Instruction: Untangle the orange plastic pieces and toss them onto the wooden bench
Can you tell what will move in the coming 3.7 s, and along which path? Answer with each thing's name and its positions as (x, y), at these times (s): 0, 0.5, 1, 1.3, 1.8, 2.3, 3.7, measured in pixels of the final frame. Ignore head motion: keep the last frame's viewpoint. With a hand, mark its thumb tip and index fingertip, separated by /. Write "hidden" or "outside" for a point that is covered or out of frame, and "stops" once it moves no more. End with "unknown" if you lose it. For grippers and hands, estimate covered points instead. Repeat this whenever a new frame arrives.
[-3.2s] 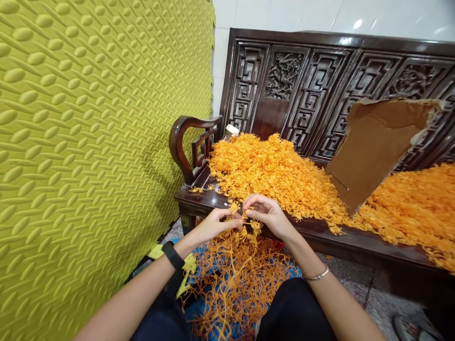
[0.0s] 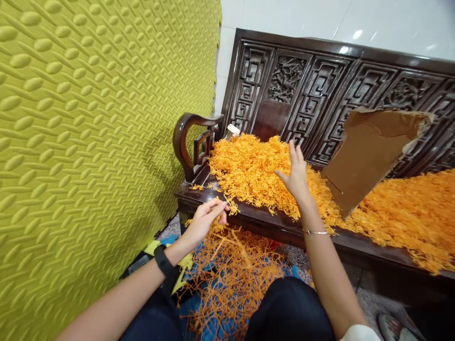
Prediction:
orange plastic branched sprig: (220, 222) (219, 223) (225, 226) (222, 221) (218, 222) (222, 231) (209, 230)
small orange plastic piece: hidden (240, 203) (335, 149) hidden hidden hidden hidden
left hand: (227, 203)/(228, 211) (228, 206)/(230, 216) (234, 212)/(239, 221) (230, 205)/(235, 208) (227, 200)/(224, 203) (233, 204)/(228, 211) (214, 198)/(212, 193)
right hand: (273, 163)/(287, 143) (237, 203)/(237, 206) (344, 147)/(344, 142) (266, 167)/(268, 149) (220, 220)/(229, 218) (245, 201)/(244, 204) (215, 223)/(215, 214)

